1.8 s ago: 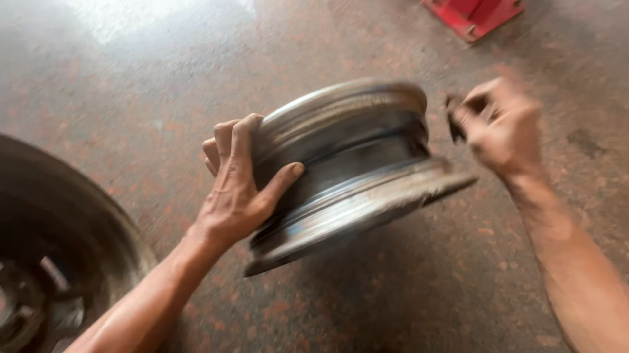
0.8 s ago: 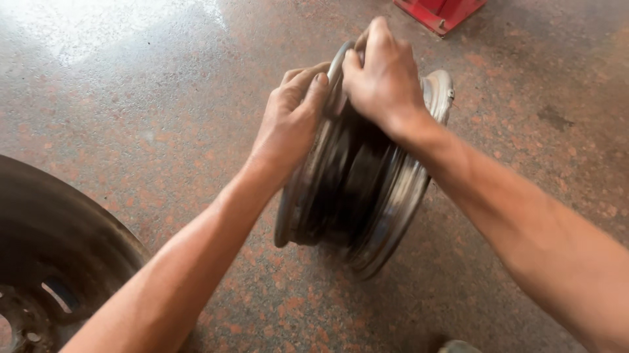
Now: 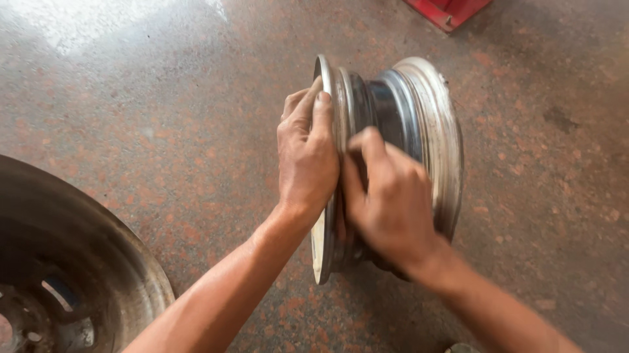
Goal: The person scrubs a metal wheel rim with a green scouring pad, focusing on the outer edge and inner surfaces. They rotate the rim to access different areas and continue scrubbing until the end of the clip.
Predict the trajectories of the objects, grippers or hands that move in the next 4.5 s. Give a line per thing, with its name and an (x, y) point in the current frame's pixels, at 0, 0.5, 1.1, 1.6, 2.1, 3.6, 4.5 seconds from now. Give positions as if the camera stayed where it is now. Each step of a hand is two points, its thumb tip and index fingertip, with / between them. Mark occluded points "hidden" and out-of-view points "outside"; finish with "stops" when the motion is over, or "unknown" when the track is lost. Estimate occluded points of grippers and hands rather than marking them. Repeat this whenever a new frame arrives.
shiny metal wheel rim: (385, 162) (379, 177) (387, 158) (382, 162) stops
folded scouring pad: (346, 201) (356, 103) (356, 168) (352, 175) (342, 210) (345, 209) (334, 235)
left hand: (323, 97)/(333, 80) (327, 88)/(334, 85) (330, 74)/(335, 68) (327, 81)/(336, 73) (328, 76)/(333, 72) (331, 103)/(331, 86) (331, 66)/(326, 61)
right hand: (345, 140)/(357, 125) (346, 115)/(356, 110) (353, 124)/(366, 108) (351, 118)/(359, 117) (347, 151)/(356, 146) (345, 152)/(356, 141) (338, 183)/(352, 177)

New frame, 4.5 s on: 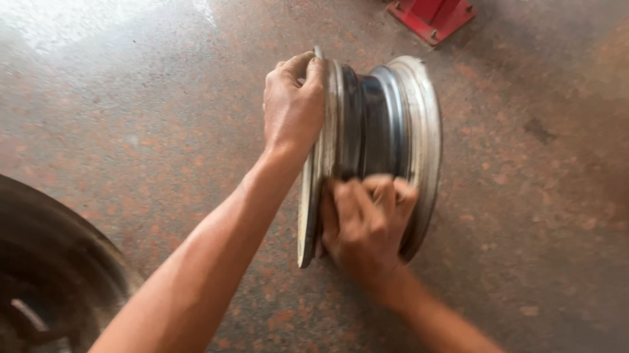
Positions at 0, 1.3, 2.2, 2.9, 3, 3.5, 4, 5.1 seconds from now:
shiny metal wheel rim: (370, 157) (362, 165) (353, 160) (362, 151) (361, 150) (360, 139) (359, 152) (361, 134)
folded scouring pad: (321, 226) (347, 98) (340, 105) (356, 128) (358, 131) (364, 176) (336, 89) (370, 160)
left hand: (319, 60)/(314, 56) (316, 90)/(286, 67) (296, 89)/(270, 69) (297, 72)/(272, 55) (296, 67)/(271, 52) (289, 53)/(270, 42) (293, 68)/(272, 54) (293, 62)/(269, 42)
right hand: (326, 175)/(339, 169) (324, 100)/(338, 86) (320, 107)/(332, 101) (321, 84)/(333, 83) (332, 114)/(345, 114) (341, 140)/(354, 137) (322, 97)/(329, 94) (346, 134)/(358, 125)

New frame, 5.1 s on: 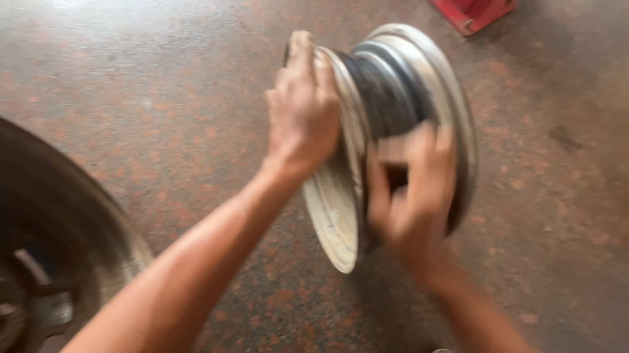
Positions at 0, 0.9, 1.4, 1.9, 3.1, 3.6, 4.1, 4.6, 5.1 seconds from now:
shiny metal wheel rim: (383, 145) (377, 150) (379, 142) (379, 148) (381, 147) (384, 183) (423, 219) (428, 244) (414, 229)
folded scouring pad: (394, 176) (362, 88) (374, 116) (381, 144) (384, 175) (372, 122) (439, 116) (445, 161) (461, 134)
left hand: (323, 61)/(298, 36) (312, 47)/(290, 32) (307, 28)/(289, 20) (313, 41)/(294, 28) (318, 47)/(302, 28) (334, 117)/(311, 79) (416, 266)/(393, 206) (435, 210)/(356, 200) (387, 127)/(340, 158)
right hand: (371, 146)/(386, 138) (351, 93)/(362, 83) (361, 115)/(365, 119) (357, 112)/(368, 109) (363, 136)/(375, 138) (351, 119)/(364, 114) (410, 71)/(412, 71) (421, 121)/(425, 118) (438, 127)/(440, 118)

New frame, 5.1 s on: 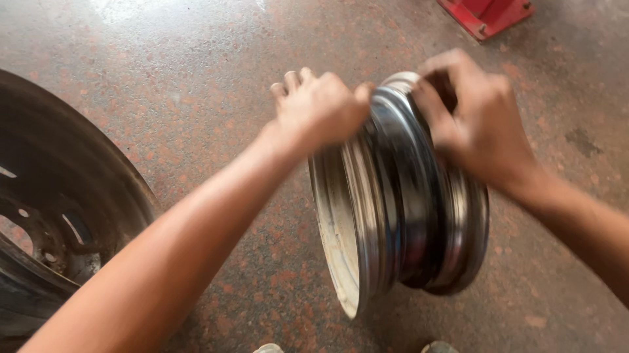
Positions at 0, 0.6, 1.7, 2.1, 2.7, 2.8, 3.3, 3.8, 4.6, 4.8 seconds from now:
shiny metal wheel rim: (397, 191) (397, 183) (393, 148) (395, 164) (400, 149) (402, 149) (395, 158) (387, 153) (375, 149) (376, 146)
folded scouring pad: (440, 98) (425, 92) (419, 66) (419, 65) (417, 48) (424, 42) (429, 69) (424, 64) (422, 72) (420, 70)
left hand: (374, 93)/(335, 124) (401, 174)/(354, 108) (405, 207)/(351, 127) (408, 127)/(331, 99) (381, 102)/(338, 72) (395, 106)/(350, 64) (392, 113)/(357, 86) (360, 113)/(356, 100) (345, 150)/(340, 96) (356, 136)/(324, 71)
right hand: (418, 90)/(424, 85) (403, 71)/(407, 67) (408, 27)/(418, 61) (407, 33)/(412, 48) (405, 18)/(412, 33) (407, 21)/(412, 33) (405, 36)/(408, 34) (401, 33)/(406, 31) (394, 54)/(400, 36) (396, 70)/(387, 61)

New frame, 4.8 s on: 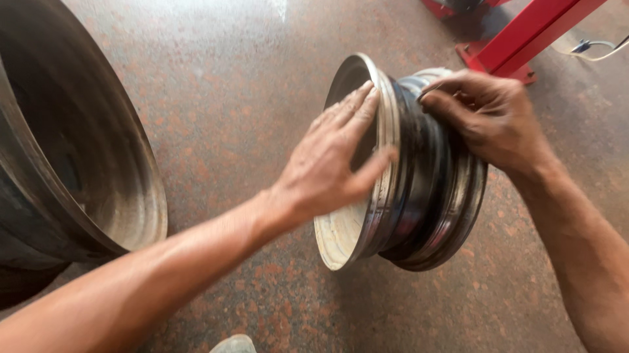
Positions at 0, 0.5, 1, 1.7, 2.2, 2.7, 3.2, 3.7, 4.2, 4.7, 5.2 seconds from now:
shiny metal wheel rim: (401, 165) (398, 164) (399, 157) (396, 152) (398, 154) (392, 144) (398, 145) (396, 149) (400, 146) (401, 150) (400, 163)
folded scouring pad: (454, 106) (397, 112) hidden hidden hidden hidden hidden (392, 99) hidden hidden hidden
left hand: (385, 152)/(368, 86) (388, 172)/(349, 119) (383, 159)/(351, 124) (385, 154)/(357, 127) (385, 159)/(360, 130) (384, 151)/(361, 131) (382, 149)/(363, 133) (385, 151)/(366, 134) (386, 151)/(371, 139) (383, 150)/(370, 139) (381, 177)/(365, 163)
right hand: (433, 101)/(425, 91) (404, 140)/(373, 114) (389, 147)/(365, 131) (380, 126)/(361, 102) (388, 117)/(363, 100) (386, 111)/(365, 93) (379, 133)/(365, 113) (390, 124)/(371, 100) (381, 132)/(368, 109) (393, 130)/(369, 112) (390, 106)/(363, 88)

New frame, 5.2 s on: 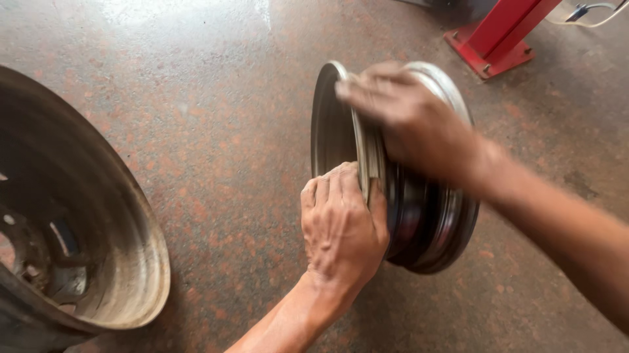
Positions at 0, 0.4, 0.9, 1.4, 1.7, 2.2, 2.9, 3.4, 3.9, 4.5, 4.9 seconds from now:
shiny metal wheel rim: (393, 169) (385, 156) (391, 178) (387, 170) (387, 157) (381, 147) (368, 155) (372, 150) (379, 153) (373, 148) (372, 141)
folded scouring pad: hidden hidden hidden hidden (389, 157) (359, 111) (363, 124) hidden hidden (377, 112) (370, 86)
left hand: (376, 187)/(358, 174) (362, 215)/(353, 224) (372, 198)/(349, 171) (356, 177)/(336, 128) (352, 152)/(333, 106) (347, 123)/(325, 80) (342, 102)/(335, 76) (336, 100)/(339, 83) (345, 115)/(328, 77) (342, 111)/(320, 69) (339, 113)/(319, 70)
right hand: (375, 110)/(343, 98) (377, 111)/(338, 108) (394, 140)/(363, 112) (376, 116)/(360, 100) (391, 187)/(368, 117) (369, 124)/(350, 83) (348, 89)/(353, 109) unknown

